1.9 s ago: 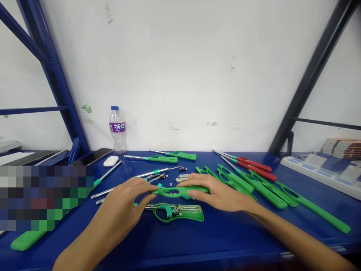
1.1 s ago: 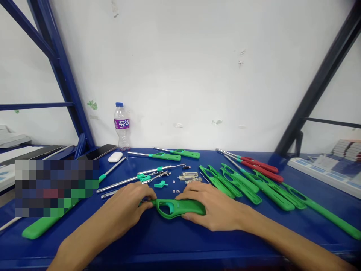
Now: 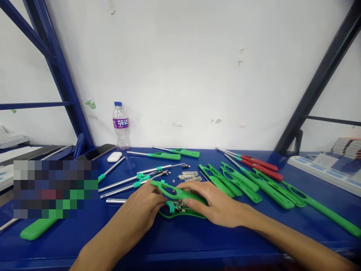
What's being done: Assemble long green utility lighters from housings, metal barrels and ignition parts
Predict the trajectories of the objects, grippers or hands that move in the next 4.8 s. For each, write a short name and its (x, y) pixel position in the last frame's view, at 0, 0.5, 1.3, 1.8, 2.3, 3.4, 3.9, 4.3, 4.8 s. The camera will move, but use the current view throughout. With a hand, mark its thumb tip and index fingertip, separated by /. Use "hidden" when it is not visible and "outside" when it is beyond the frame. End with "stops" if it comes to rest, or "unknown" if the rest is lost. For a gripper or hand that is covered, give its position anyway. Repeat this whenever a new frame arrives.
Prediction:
green lighter housing cover half: (178, 193) (182, 188) (186, 183) (185, 187) (182, 204) (184, 211) (188, 188) (188, 189) (183, 189)
green lighter body with metal barrel: (169, 209) (171, 210) (174, 209) (173, 210) (171, 209) (171, 214) (175, 189) (176, 190) (173, 194)
left hand: (163, 199)/(172, 206) (160, 199)/(165, 207) (152, 205)/(168, 208) (158, 199)/(170, 206) (151, 199)/(156, 190) (154, 207)/(158, 211) (140, 186)/(148, 176) (150, 194)/(156, 179) (156, 195)/(160, 191)
right hand: (182, 202)/(174, 190) (184, 195)/(177, 182) (186, 191)/(179, 177) (186, 195)/(181, 182) (185, 214)/(181, 202) (184, 222)/(183, 207) (190, 195)/(187, 185) (190, 195)/(187, 186) (190, 197)/(189, 192)

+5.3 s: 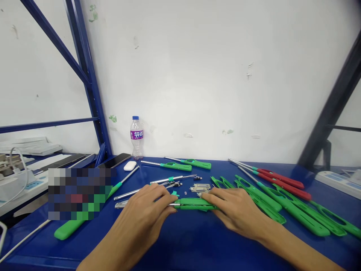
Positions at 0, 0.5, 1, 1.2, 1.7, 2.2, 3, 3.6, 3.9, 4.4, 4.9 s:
green lighter housing cover half: (202, 202) (202, 202) (202, 205) (200, 217) (197, 227) (195, 223) (198, 220) (197, 224) (198, 216) (198, 217) (198, 214)
green lighter body with metal barrel: (190, 205) (190, 206) (190, 208) (189, 222) (186, 229) (185, 229) (187, 232) (186, 229) (187, 228) stops
left hand: (173, 202)/(178, 203) (176, 203)/(180, 203) (171, 206)/(176, 213) (169, 215)/(171, 226) (168, 224)/(175, 217) (165, 222)/(167, 227) (165, 223)/(168, 225) (166, 221)/(168, 225) (165, 222)/(169, 223) (171, 220)/(180, 233) (174, 220)/(187, 234)
right hand: (214, 202)/(200, 198) (213, 201)/(199, 197) (205, 213)/(201, 207) (202, 225)/(203, 223) (195, 247)/(192, 222) (196, 234)/(195, 223) (195, 230)/(193, 218) (196, 235)/(196, 225) (197, 226)/(193, 213) (196, 228)/(191, 217) (198, 218)/(192, 209)

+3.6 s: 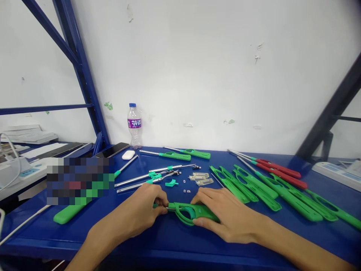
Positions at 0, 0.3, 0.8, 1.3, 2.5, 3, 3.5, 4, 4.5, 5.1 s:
green lighter housing cover half: (195, 211) (197, 203) (197, 204) (196, 201) (202, 206) (199, 211) (199, 212) (199, 215) (200, 214) (198, 210)
left hand: (165, 208)/(166, 211) (164, 208)/(168, 209) (170, 207)/(179, 218) (173, 207)/(185, 220) (167, 207)/(178, 189) (171, 207)/(179, 202) (171, 207)/(179, 206) (176, 210)/(186, 209) (173, 207)/(182, 211) (167, 202)/(168, 204)
right hand: (194, 221)/(194, 211) (195, 212)/(191, 200) (194, 214)/(189, 204) (196, 205)/(191, 196) (199, 219)/(199, 203) (196, 223)/(199, 210) (197, 225)/(199, 210) (196, 229)/(201, 213) (195, 229)/(201, 214) (195, 225)/(195, 209)

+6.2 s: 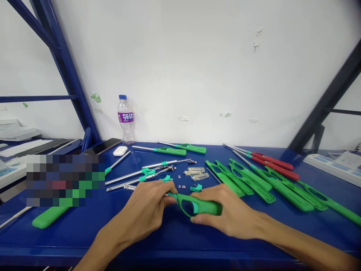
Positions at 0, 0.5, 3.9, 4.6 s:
green lighter housing cover half: (199, 205) (208, 204) (179, 239) (167, 217)
green lighter body with metal barrel: (187, 205) (194, 203) (162, 235) (151, 223)
small red-handled screwdriver: (215, 178) (215, 178) (215, 178) (223, 185)
right hand: (191, 223)/(199, 217) (198, 214)/(208, 220) (194, 250)/(195, 232) (224, 183)/(228, 187)

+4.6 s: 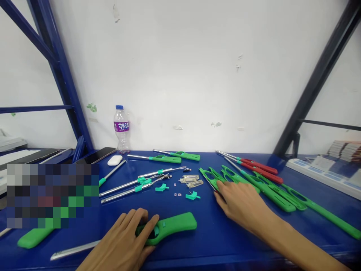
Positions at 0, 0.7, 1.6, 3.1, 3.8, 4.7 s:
green lighter housing cover half: (164, 227) (164, 226) (160, 223) (158, 227) (157, 223) (153, 217)
green lighter body with metal barrel: (148, 234) (149, 229) (144, 227) (143, 225) (142, 226) (137, 224)
small red-handled screwdriver: (217, 191) (196, 166) (190, 171) (185, 178) (194, 171) (189, 194)
left hand: (142, 241)/(159, 217) (171, 231)/(181, 219) (165, 227)/(177, 217) (167, 226)/(178, 223) (165, 225)/(178, 213) (162, 219)/(173, 206)
right hand: (218, 189)/(222, 193) (190, 170)/(197, 173) (193, 182)/(194, 182) (178, 185)/(183, 188) (179, 186)/(194, 180) (174, 204)/(193, 201)

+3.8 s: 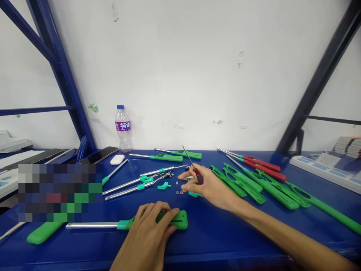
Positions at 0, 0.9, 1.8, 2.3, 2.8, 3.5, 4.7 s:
green lighter housing cover half: (160, 221) (156, 215) stops
small red-handled screwdriver: (195, 169) (191, 192) (187, 203) (187, 192) (190, 177) (197, 185) (197, 186)
left hand: (168, 223)/(180, 210) (164, 216)/(175, 204) (164, 217)/(176, 206) (165, 216)/(175, 206) (166, 218)/(174, 204) stops
right hand: (181, 184)/(196, 179) (176, 202)/(195, 199) (178, 209)/(193, 212) (176, 205)/(193, 201) (185, 179)/(189, 175) (188, 174)/(198, 185) (186, 178)/(195, 188)

